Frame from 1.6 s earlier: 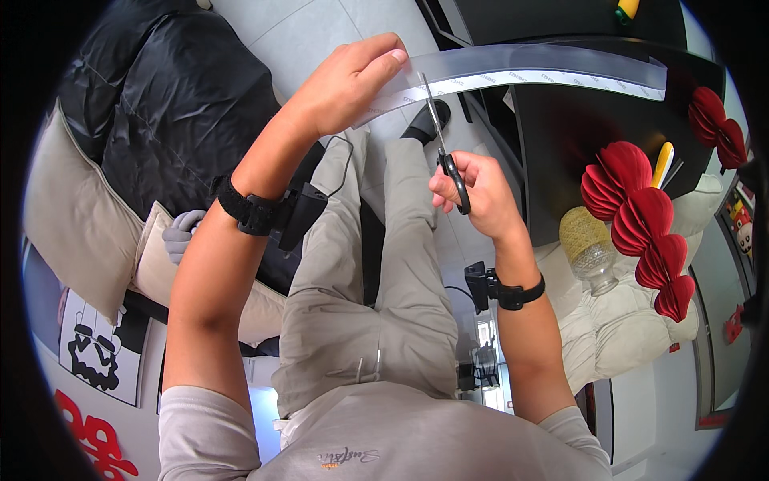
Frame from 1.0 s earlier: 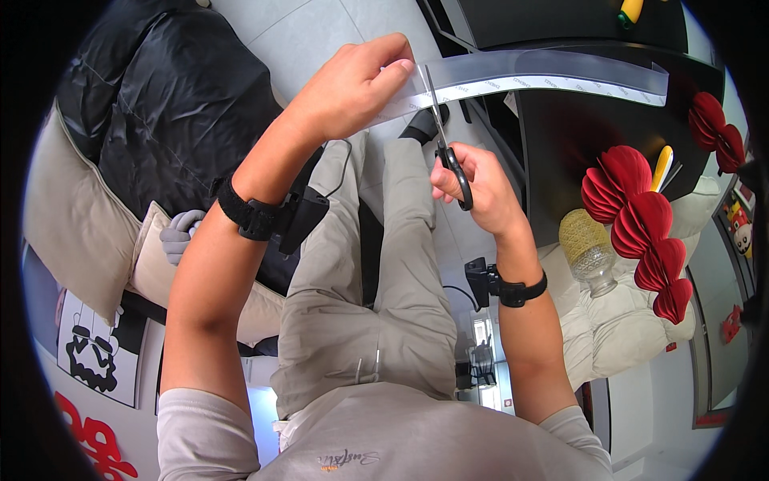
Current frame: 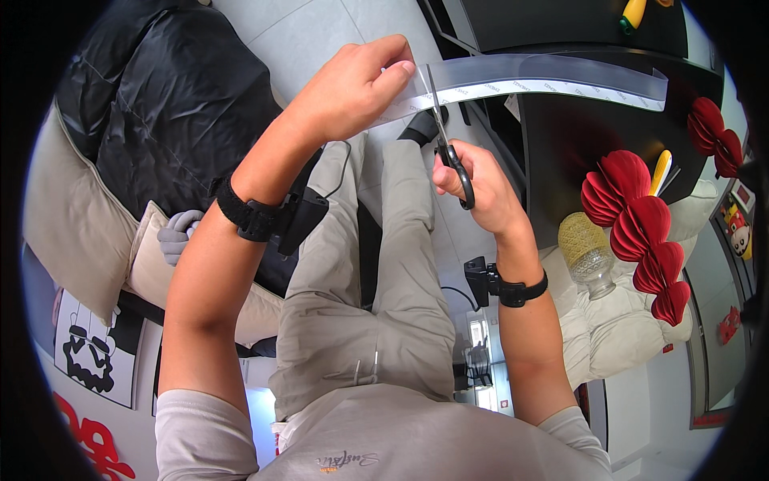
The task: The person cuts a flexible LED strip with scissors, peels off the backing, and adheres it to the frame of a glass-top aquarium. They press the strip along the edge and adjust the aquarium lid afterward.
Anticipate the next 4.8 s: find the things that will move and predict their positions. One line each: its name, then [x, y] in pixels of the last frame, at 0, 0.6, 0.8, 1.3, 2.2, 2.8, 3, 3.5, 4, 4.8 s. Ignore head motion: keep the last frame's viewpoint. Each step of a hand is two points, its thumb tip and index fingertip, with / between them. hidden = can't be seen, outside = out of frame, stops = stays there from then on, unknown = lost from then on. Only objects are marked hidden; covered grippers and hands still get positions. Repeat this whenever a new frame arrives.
black-handled scissors: [446, 142] [446, 142] [445, 142] [446, 142] [450, 138] [449, 135] [448, 134] [450, 133] [451, 128] [455, 122]
length of translucent adhesive strip: [550, 73] [550, 71] [550, 70] [551, 70] [553, 69] [553, 66] [553, 68] [554, 67] [554, 63] [553, 57]
right hand: [424, 174]/[452, 180] [423, 171]/[457, 182] [426, 171]/[448, 182] [428, 170]/[452, 181] [428, 167]/[456, 179] [426, 166]/[458, 180] [424, 167]/[460, 181] [425, 167]/[460, 182] [423, 161]/[457, 177] [430, 149]/[450, 167]

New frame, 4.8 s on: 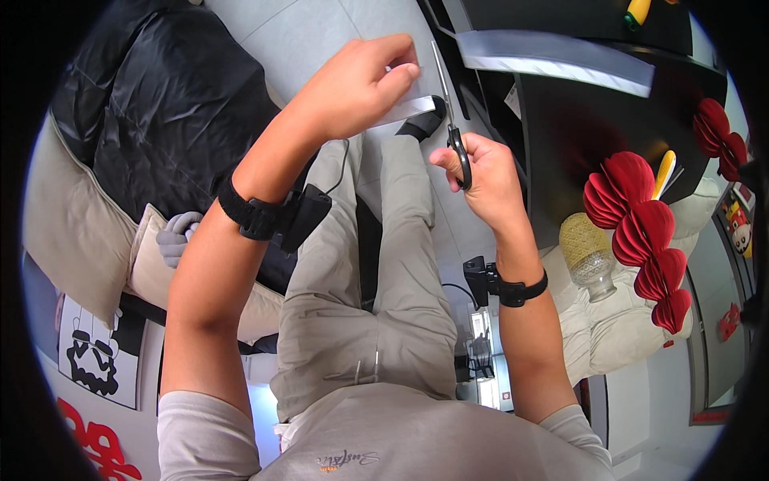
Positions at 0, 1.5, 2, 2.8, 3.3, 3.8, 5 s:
black-handled scissors: [453, 126] [425, 188] [423, 181] [652, 128] outside hidden hidden
roll of translucent sealing strip: [402, 108] outside outside outside outside hidden hidden
length of translucent adhesive strip: [556, 57] [556, 57] [370, 31] hidden outside [497, 467] [464, 445]
left hand: [412, 70]/[402, 73] outside [363, 68]/[363, 63] [155, 270]/[104, 175] outside [502, 445]/[508, 441] [467, 447]/[465, 447]
right hand: [427, 153]/[448, 170] [412, 217]/[419, 219] [426, 212]/[421, 204] [561, 115]/[574, 117] outside [498, 472]/[498, 469] [462, 450]/[461, 454]

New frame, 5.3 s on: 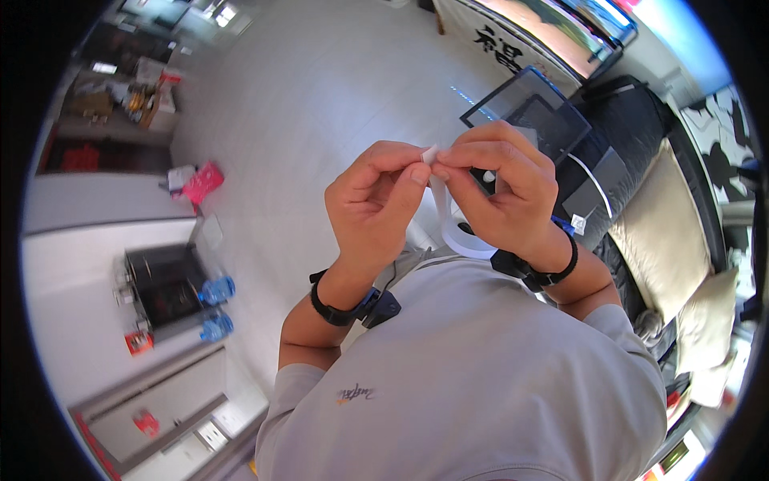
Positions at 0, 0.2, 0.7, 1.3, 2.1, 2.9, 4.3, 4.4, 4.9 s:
length of translucent adhesive strip: [452, 228] [437, 158] [349, 56] [280, 69] [300, 28] [307, 42] [318, 28] [319, 28] [301, 45]
left hand: [419, 170]/[426, 155] [426, 113]/[432, 97] [354, 53]/[351, 39] [299, 42]/[302, 28] [293, 49]/[286, 29] [310, 51]/[301, 30] [310, 34]/[312, 18] [311, 35]/[313, 19] [316, 24]/[324, 16]
right hand: [443, 164]/[445, 156] [448, 111]/[454, 101] [358, 55]/[356, 42] [310, 46]/[322, 31] [292, 42]/[292, 29] [315, 41]/[315, 32] [323, 28]/[325, 25] [324, 28]/[327, 25] [320, 21]/[330, 17]

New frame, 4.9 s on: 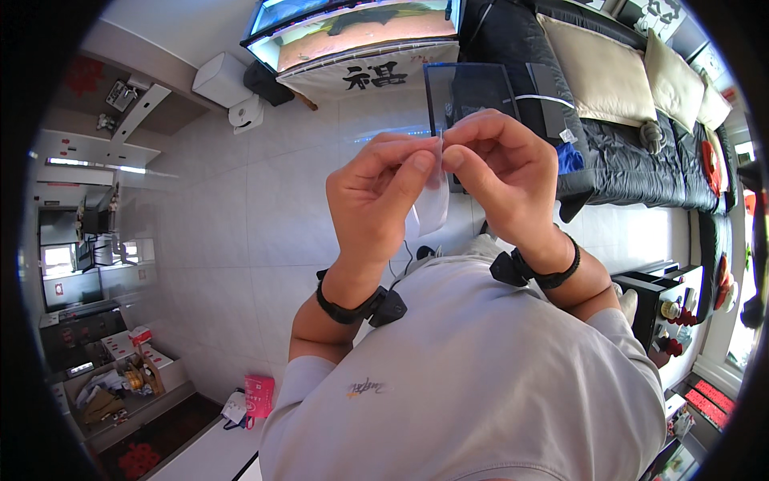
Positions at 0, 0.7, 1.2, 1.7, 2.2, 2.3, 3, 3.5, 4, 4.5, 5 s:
length of translucent adhesive strip: [433, 198] [410, 122] [282, 184] [326, 191] [371, 170] [373, 161] [423, 102] [402, 139] [435, 115] [500, 113] [524, 125]
white backing paper strip: hidden [498, 105] [591, 176] [547, 103] [551, 136] [550, 136] [563, 120] stops
left hand: [424, 162]/[431, 145] [303, 123]/[310, 117] [263, 178]/[264, 179] [309, 183]/[303, 194] [336, 156]/[331, 164] [343, 149]/[338, 156] [403, 103]/[399, 109] [382, 168]/[375, 168] [415, 178]/[412, 185] [443, 161]/[437, 161] [475, 165]/[469, 169]
right hand: [450, 153]/[448, 141] [558, 103]/[544, 99] [624, 187]/[620, 184] [592, 79]/[588, 78] [580, 122]/[579, 122] [582, 122]/[582, 121] [450, 112]/[448, 96] [416, 104]/[421, 96] [470, 91]/[473, 91] [530, 100]/[534, 102] [569, 91]/[571, 95]

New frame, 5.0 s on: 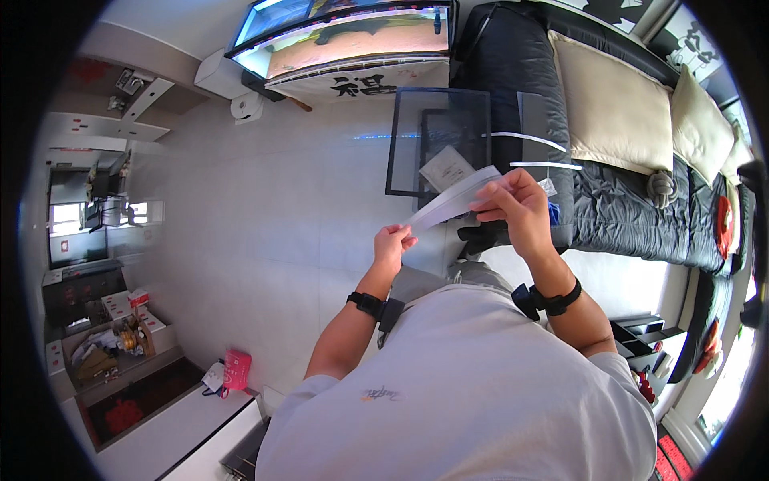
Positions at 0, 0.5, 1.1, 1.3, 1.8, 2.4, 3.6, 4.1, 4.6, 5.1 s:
length of translucent adhesive strip: [452, 201] [467, 190] [424, 193] [406, 196] [409, 216] [437, 206] stops
left hand: [407, 226]/[402, 227] [386, 213]/[382, 216] [344, 202]/[342, 205] [331, 200]/[330, 203] [344, 204]/[343, 208] [384, 199]/[382, 202] stops
right hand: [490, 185]/[495, 189] [542, 172]/[543, 171] [513, 185]/[513, 185] [493, 192]/[495, 191] [487, 225]/[488, 227] [505, 214]/[507, 213] [507, 210]/[506, 210] stops

